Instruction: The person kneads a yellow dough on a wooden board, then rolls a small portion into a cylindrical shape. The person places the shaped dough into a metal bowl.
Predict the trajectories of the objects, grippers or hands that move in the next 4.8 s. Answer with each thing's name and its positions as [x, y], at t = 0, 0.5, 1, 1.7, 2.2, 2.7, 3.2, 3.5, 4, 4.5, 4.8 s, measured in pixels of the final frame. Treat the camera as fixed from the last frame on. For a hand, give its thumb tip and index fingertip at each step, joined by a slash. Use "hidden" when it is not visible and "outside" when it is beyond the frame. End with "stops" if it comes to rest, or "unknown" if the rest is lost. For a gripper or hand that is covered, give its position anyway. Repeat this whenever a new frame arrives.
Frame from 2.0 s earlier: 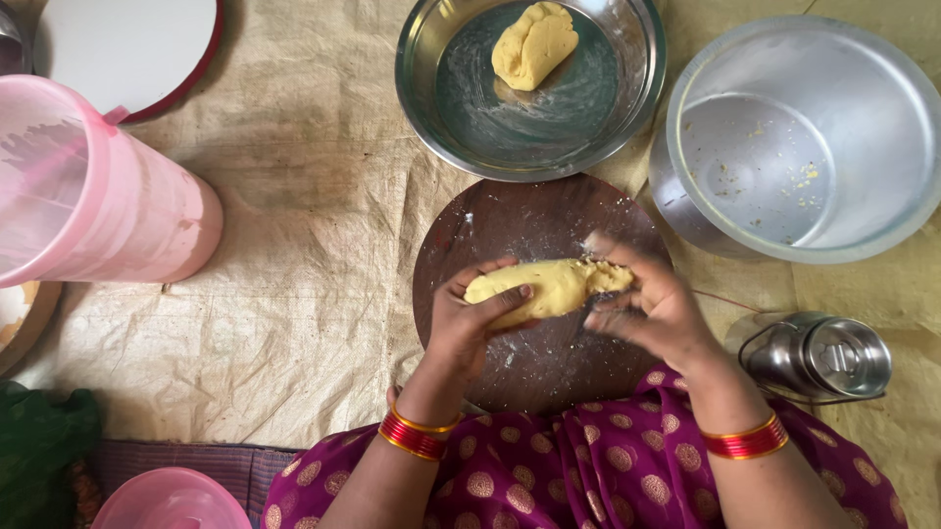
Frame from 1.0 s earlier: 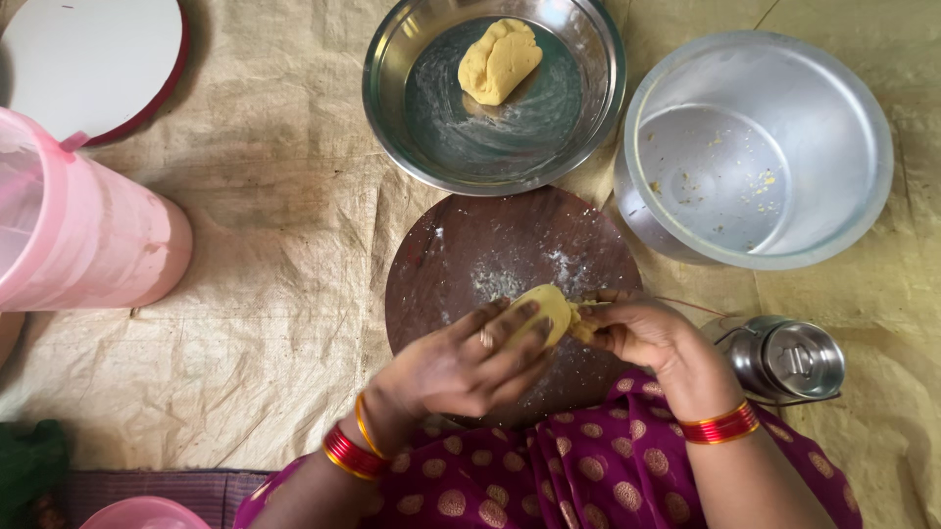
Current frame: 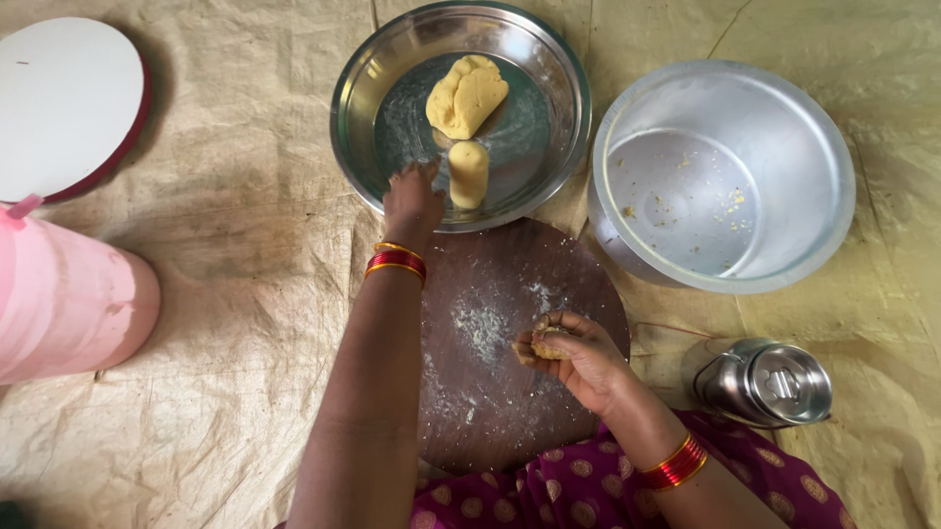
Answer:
small yellow dough piece: [548, 344] [535, 347] [490, 337] [485, 355] [485, 355] [480, 355] [502, 355] [502, 355] [474, 369] [504, 371] [522, 372]
left hand: [443, 195]/[439, 157] [390, 296]/[337, 275] [439, 368]/[376, 301] [435, 363]/[376, 307] [425, 363]/[381, 293] [418, 359]/[395, 293] [352, 273]/[426, 290] [337, 273]/[424, 276] [410, 353]/[387, 287] [406, 367]/[381, 290] [391, 334]/[385, 287]
right hand: [538, 334]/[535, 333] [551, 296]/[529, 329] [496, 357]/[485, 312] [511, 356]/[490, 324] [504, 340]/[509, 331] [489, 352]/[476, 336] [524, 335]/[521, 313] [524, 326]/[524, 318] [448, 423]/[451, 366] [420, 337]/[411, 281] [545, 436]/[517, 380]

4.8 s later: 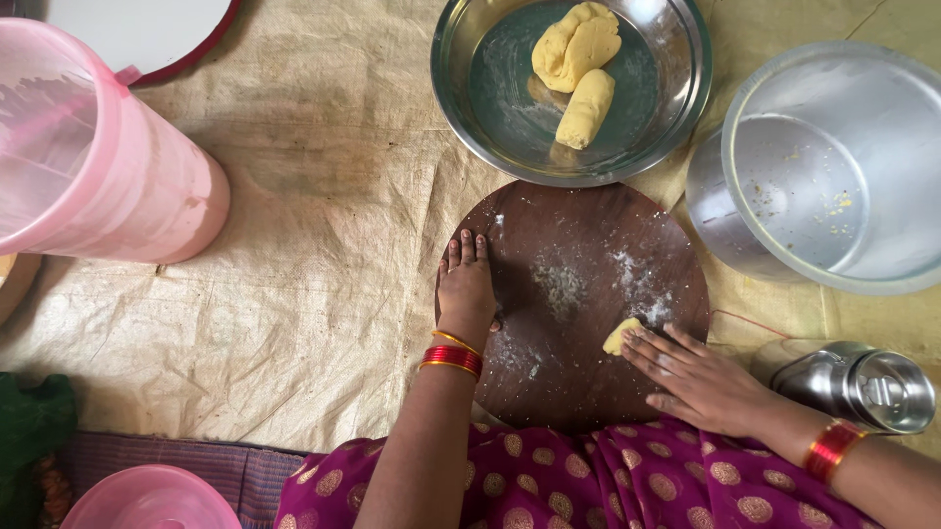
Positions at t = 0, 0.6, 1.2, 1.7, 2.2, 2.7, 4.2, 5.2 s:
small yellow dough piece: [622, 336] [563, 302] [512, 273] [587, 345] [590, 339] [592, 333] [590, 310] [586, 311]
left hand: [478, 282]/[478, 235] [481, 297]/[475, 238] [481, 304]/[473, 240] [479, 286]/[478, 233] [484, 292]/[480, 234] [499, 283]/[489, 247] [512, 187]/[543, 190] [504, 281]/[484, 281]
right hand: [641, 400]/[621, 342] [537, 329]/[534, 272] [471, 223]/[475, 175] [586, 393]/[567, 344] [512, 290]/[506, 243] [633, 322]/[620, 290] [620, 296]/[614, 285] [634, 286]/[640, 298]

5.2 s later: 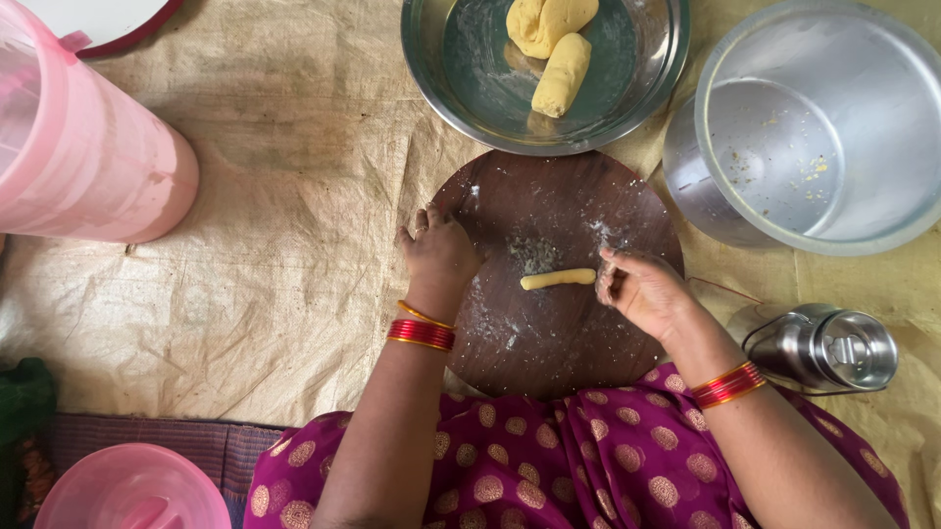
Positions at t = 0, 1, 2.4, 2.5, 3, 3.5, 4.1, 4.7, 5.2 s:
large yellow dough lump: [550, 19] [550, 19] [550, 19] [550, 19] [550, 19] [550, 19] [550, 19] [540, 15] [560, 36]
thick yellow dough log: [562, 75] [562, 75] [562, 75] [562, 75] [553, 67] [598, 61] [763, 159] [757, 148] [757, 148]
small yellow dough piece: [559, 278] [553, 281] [537, 284] stops
left hand: [475, 249]/[456, 249] [449, 250]/[451, 242] [454, 246]/[450, 237] [467, 248]/[455, 241] [477, 257]/[456, 238] [487, 252]/[458, 207] [481, 249]/[462, 240] [479, 277]/[465, 214] [481, 273]/[460, 210]
right hand: [606, 252]/[613, 263] [586, 268]/[562, 258] [532, 277]/[531, 265] [552, 234]/[555, 216] [518, 109]/[548, 52] [631, 39]/[597, 43] [752, 159]/[776, 138] [566, 48]/outside [567, 47]/[547, 5]

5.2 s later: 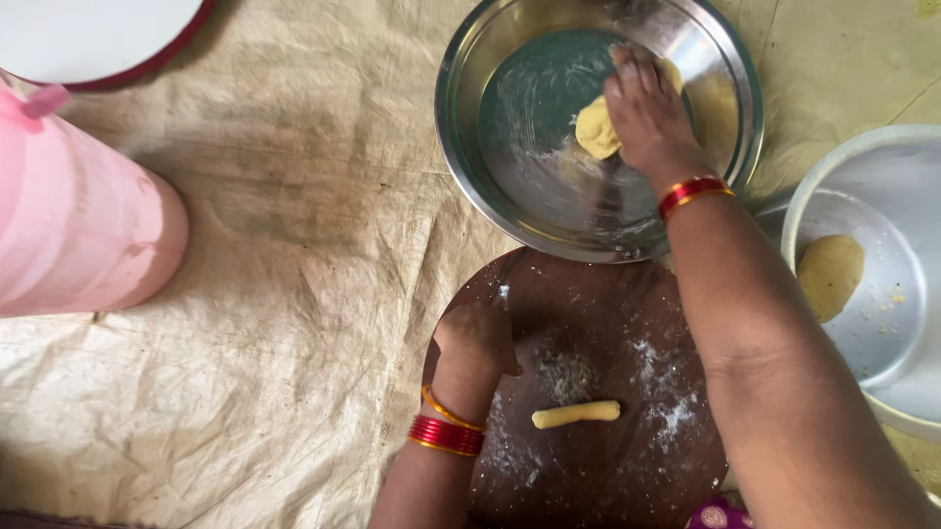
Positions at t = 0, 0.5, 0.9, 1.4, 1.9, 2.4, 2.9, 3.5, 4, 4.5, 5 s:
large yellow dough lump: [625, 112] [862, 116] [839, 248] [801, 256] stops
small yellow dough piece: [575, 413] [575, 413] [575, 413] [575, 413] [575, 413] [575, 413] [593, 403] [605, 409] [605, 336] [621, 373] [617, 401]
left hand: [520, 375]/[499, 294] [514, 375]/[504, 277] [519, 362]/[497, 312] [504, 312]/[490, 298] [553, 291]/[523, 265] [549, 278]/[524, 274] [511, 343]/[466, 262] [516, 348]/[450, 275] [517, 347]/[452, 275] [508, 344]/[454, 275] [515, 351]/[454, 278]
right hand: [633, 124]/[616, 79] [827, 138]/outside [829, 221]/[889, 224] [919, 283]/[907, 299] [777, 383]/[734, 381] [852, 351]/[839, 336] [596, 429]/[593, 375] [592, 421]/[598, 369] [559, 288]/[572, 231] [554, 359]/[548, 310] [538, 435]/[545, 372]

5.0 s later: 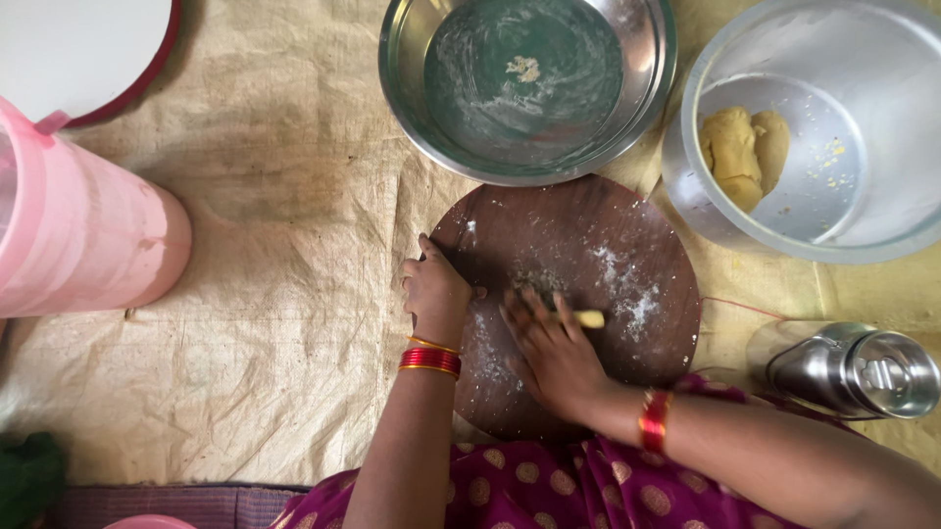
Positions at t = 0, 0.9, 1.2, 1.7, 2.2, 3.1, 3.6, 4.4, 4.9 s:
small yellow dough piece: [570, 317] [528, 329] [526, 294] [535, 349] [527, 295] [561, 326] [554, 308] [558, 319] [553, 285]
left hand: [482, 296]/[416, 240] [449, 279]/[422, 236] [446, 273]/[433, 242] [452, 291]/[435, 243] [469, 308]/[435, 241] [573, 388]/[543, 330] [547, 346]/[542, 289] [571, 384]/[534, 308] [604, 312]/[549, 242]
right hand: [508, 362]/[507, 306] [514, 362]/[528, 300] [507, 275]/[522, 219] [524, 395]/[521, 329] [493, 292]/[504, 224] [577, 381]/[570, 320] [553, 352]/[557, 278] [605, 372]/[596, 294] [719, 340]/[697, 268]

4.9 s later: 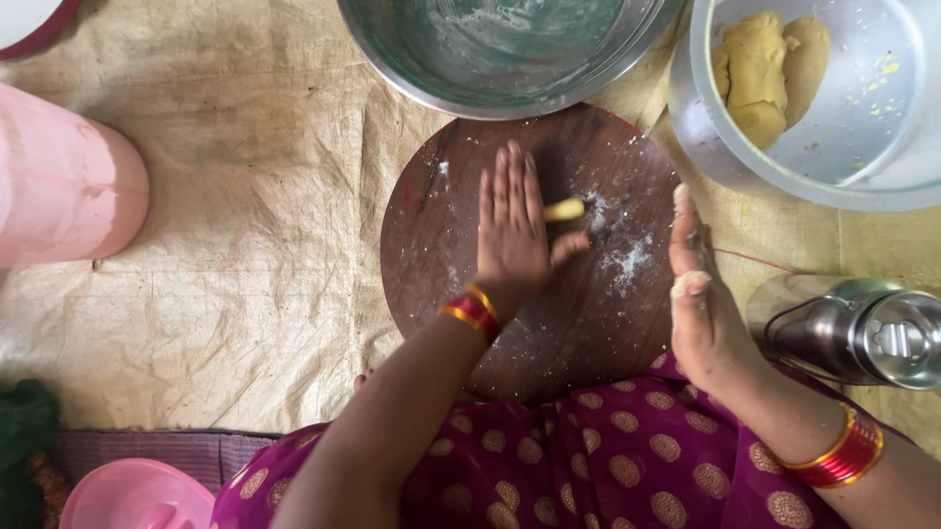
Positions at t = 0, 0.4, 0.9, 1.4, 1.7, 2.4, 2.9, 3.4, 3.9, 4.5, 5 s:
small yellow dough piece: [541, 215] [539, 227] [539, 260] [527, 220] [536, 266] [529, 263] [511, 216] [504, 191] [518, 229] [520, 268] [522, 221]
left hand: [589, 244]/[530, 164] [584, 267]/[528, 180] [549, 339]/[511, 253] [529, 232]/[508, 171] [535, 331]/[520, 264] [508, 292]/[466, 218] [450, 247]/[426, 219] [421, 212]/[415, 172] [419, 219]/[423, 174] [419, 214]/[420, 175] [445, 240]/[426, 180]
right hand: [698, 274]/[690, 189] [678, 279]/[673, 198] [566, 323]/[573, 242] [515, 248]/[525, 171] [547, 362]/[543, 276] [522, 347]/[531, 264] [452, 230]/[470, 156] [442, 188]/[447, 120] [467, 278]/[467, 212] [503, 338]/[516, 258] [498, 228]/[507, 148]

